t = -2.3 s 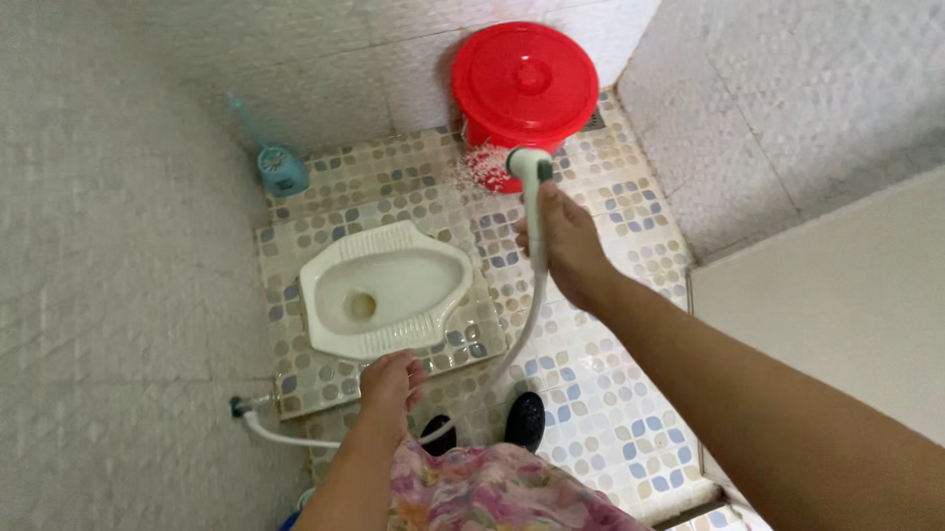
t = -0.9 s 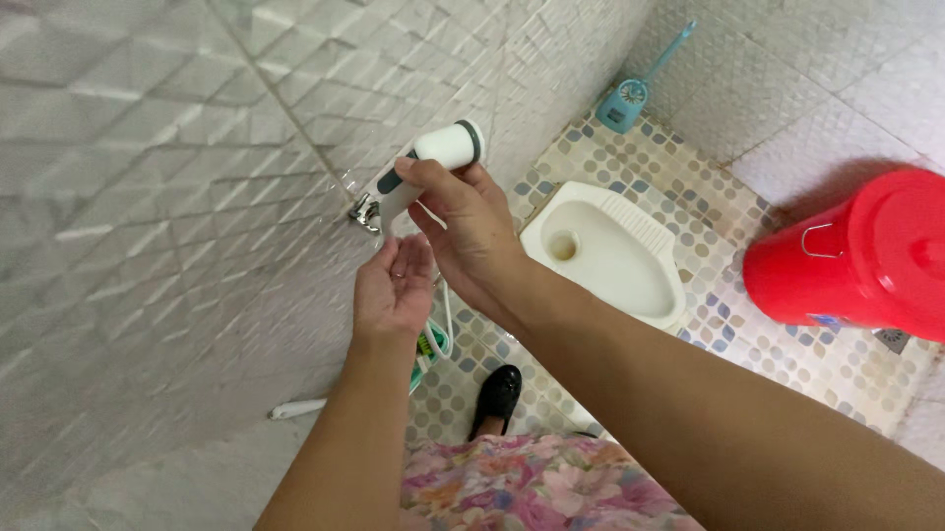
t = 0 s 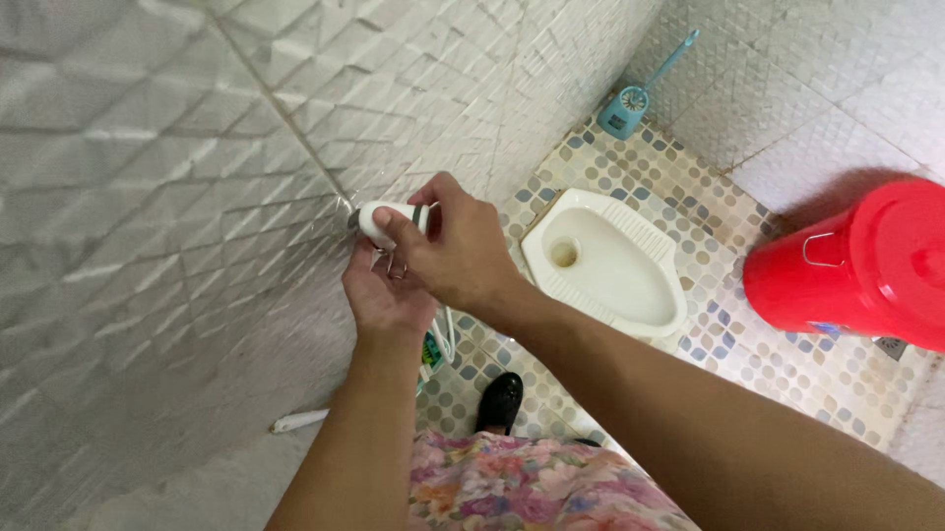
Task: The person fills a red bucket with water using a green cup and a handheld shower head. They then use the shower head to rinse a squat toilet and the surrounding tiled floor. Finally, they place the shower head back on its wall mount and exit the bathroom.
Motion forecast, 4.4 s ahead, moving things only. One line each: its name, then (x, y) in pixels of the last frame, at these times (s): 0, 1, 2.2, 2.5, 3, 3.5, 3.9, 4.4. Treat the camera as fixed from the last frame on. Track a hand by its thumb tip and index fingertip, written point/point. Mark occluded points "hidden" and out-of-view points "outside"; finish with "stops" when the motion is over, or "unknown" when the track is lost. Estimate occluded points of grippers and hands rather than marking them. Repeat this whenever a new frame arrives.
left hand: (359, 234)/(388, 228) (371, 242)/(381, 236) (636, 283)/(627, 277) (820, 369)/(799, 347) outside (914, 477)/(898, 466) (809, 487)/(799, 475) outside
right hand: (382, 218)/(420, 212) (391, 230)/(423, 226) (784, 330)/(812, 297) outside outside outside outside outside

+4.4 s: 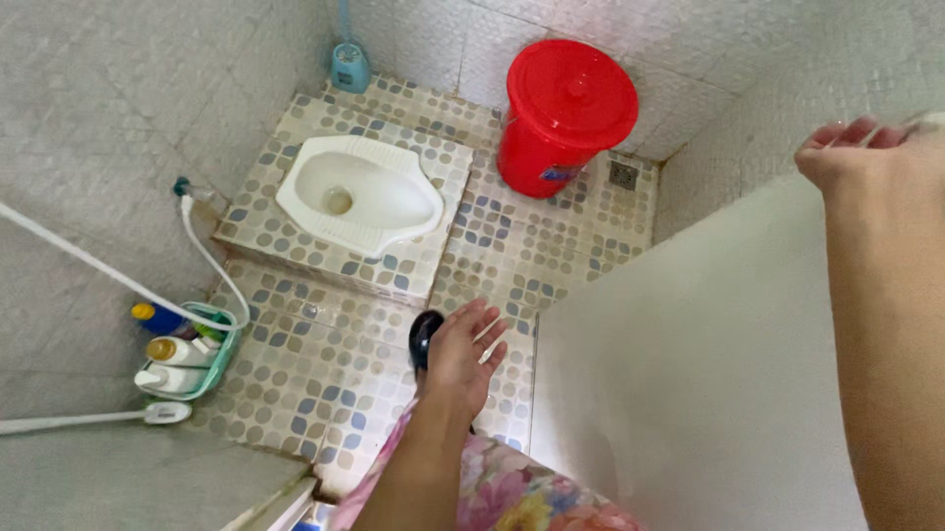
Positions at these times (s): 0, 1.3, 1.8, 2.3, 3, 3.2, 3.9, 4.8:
white bathroom door: (701, 369) (628, 366) (610, 364) (621, 362) (596, 479) (597, 460) (683, 519) outside
left hand: (477, 306)/(481, 300) (438, 356)/(444, 342) (434, 347)/(439, 334) (420, 343)/(426, 330) (363, 447)/(379, 423) (313, 490)/(330, 462) (335, 530)/(357, 491) outside
right hand: outside/(897, 128) (813, 114)/(747, 118) (771, 127)/(711, 136) (744, 137)/(676, 156) (574, 164)/(538, 198) (595, 180)/(562, 193) (349, 378)/(285, 366) outside

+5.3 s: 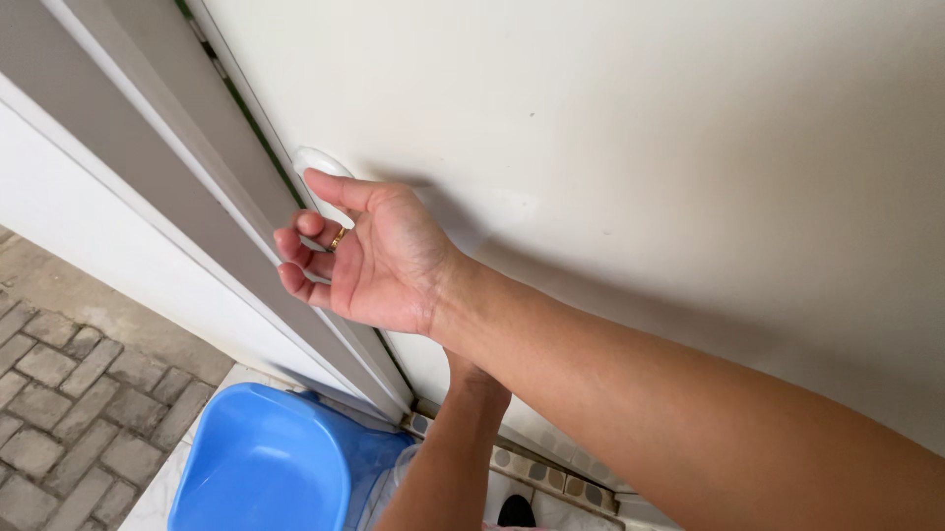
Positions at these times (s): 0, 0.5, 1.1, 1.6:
white bathroom door: (605, 199) (588, 212) (584, 286) (584, 286)
left hand: (479, 268)/(492, 267) (479, 303)/(494, 298) (475, 384)/(517, 385) outside
right hand: (317, 174)/(320, 195) (271, 219)/(302, 250) (443, 406)/(472, 352) outside

